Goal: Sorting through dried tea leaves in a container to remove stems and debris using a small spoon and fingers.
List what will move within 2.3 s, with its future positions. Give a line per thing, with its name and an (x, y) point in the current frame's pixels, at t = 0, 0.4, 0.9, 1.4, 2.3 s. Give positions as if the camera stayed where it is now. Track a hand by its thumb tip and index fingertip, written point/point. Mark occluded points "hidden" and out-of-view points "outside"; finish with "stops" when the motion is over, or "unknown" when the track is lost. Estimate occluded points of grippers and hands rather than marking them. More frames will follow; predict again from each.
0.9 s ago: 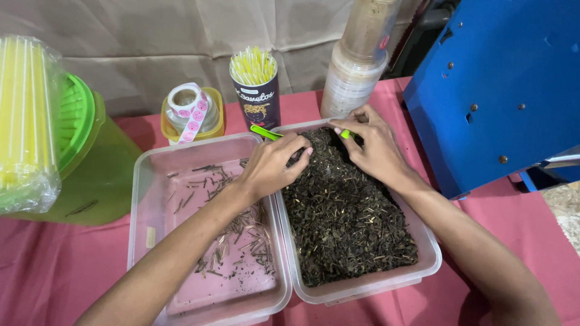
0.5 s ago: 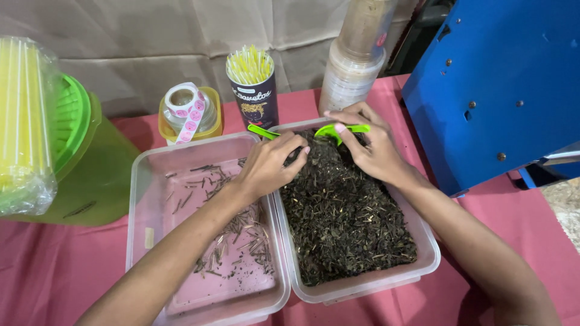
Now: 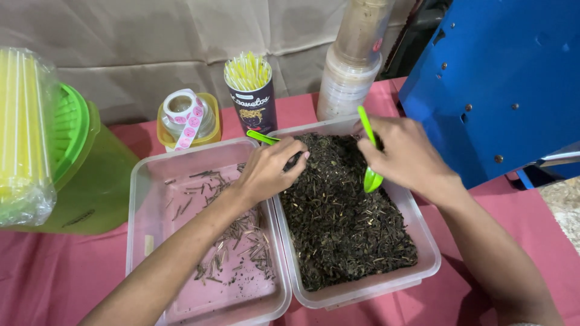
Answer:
small green plastic spoon: (370, 152) (345, 152) (342, 149) (341, 154) (337, 160)
left hand: (305, 157)/(304, 156) (308, 160)/(315, 158) (307, 169)/(322, 164) (312, 172)/(326, 164) (310, 170)/(320, 164)
right hand: (366, 141)/(362, 145) (340, 141)/(329, 131) (333, 139)/(329, 136) (330, 141)/(326, 140) (327, 149)/(321, 150)

